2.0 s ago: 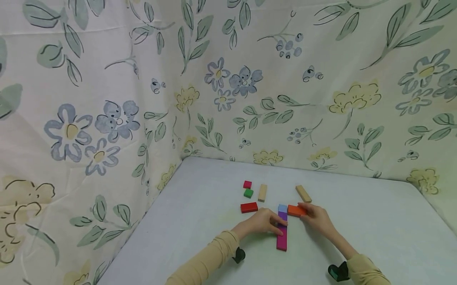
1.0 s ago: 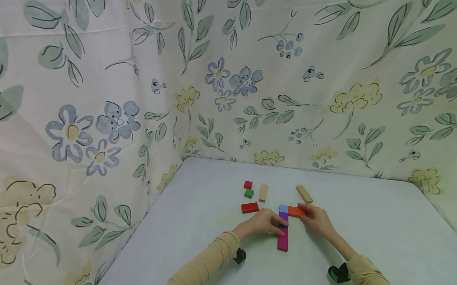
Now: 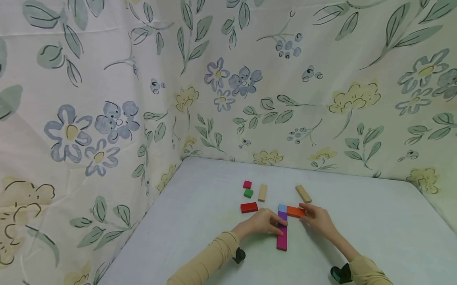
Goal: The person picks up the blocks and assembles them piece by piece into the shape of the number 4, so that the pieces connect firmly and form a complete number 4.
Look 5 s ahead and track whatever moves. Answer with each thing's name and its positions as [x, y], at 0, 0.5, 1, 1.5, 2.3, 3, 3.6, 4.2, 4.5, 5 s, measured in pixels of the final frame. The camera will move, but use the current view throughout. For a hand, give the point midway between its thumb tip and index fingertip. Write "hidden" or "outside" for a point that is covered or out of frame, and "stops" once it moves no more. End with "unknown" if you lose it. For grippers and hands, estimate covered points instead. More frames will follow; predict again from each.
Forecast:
right hand: [300, 212] [304, 209] [310, 203] [314, 195] [312, 197] [307, 198] [301, 197] [301, 198] [301, 198] [308, 194]

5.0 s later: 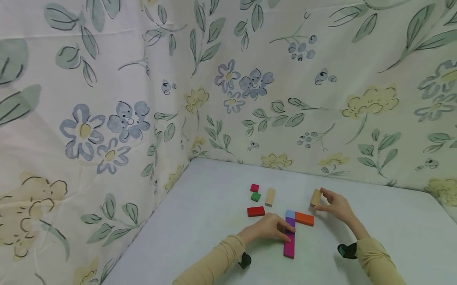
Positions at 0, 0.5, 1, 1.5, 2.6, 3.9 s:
plain wooden rectangular block: [316, 198] [324, 195] [325, 188] [316, 183] [299, 182] [293, 193]
right hand: [318, 200] [326, 196] [329, 189] [319, 184] [301, 183] [294, 194]

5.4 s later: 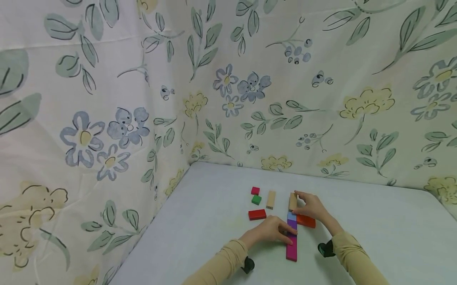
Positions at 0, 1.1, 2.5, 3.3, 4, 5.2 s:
right hand: [293, 203] [293, 206] [293, 206] [295, 200] [300, 197] [297, 215]

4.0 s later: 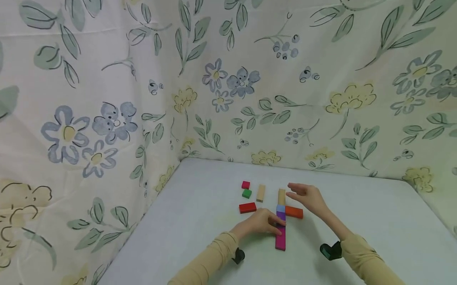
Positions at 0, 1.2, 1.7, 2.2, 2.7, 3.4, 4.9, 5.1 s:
left hand: [284, 231] [285, 231] [285, 231] [284, 231] [285, 231] [285, 232] [262, 205] [255, 202]
right hand: [289, 190] [286, 207] [283, 211] [283, 213] stops

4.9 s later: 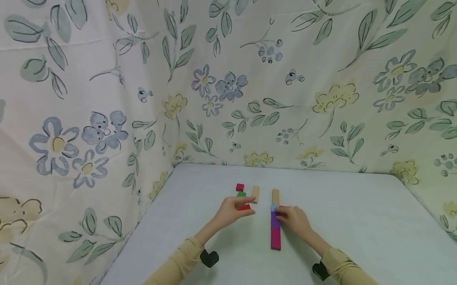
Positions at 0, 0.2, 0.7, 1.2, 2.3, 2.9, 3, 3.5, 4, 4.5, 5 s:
red rectangular block: [243, 208] [243, 208] [243, 208] [243, 208] [243, 210] [242, 212] [243, 212] [247, 204] [254, 196] [260, 194] [261, 200]
left hand: [255, 206] [248, 203] [239, 203] [238, 208] [239, 210] [239, 211] [239, 211] [244, 203] [250, 196] [255, 194] [258, 199]

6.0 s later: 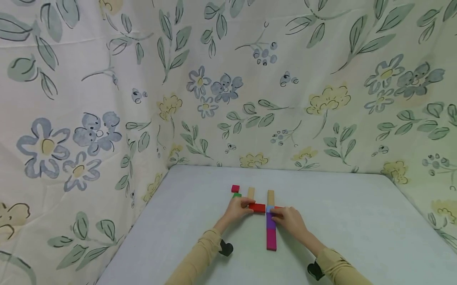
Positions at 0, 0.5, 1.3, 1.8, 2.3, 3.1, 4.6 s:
left hand: [254, 207] [255, 208] [255, 208] [256, 208] [255, 208] [255, 199] [233, 184]

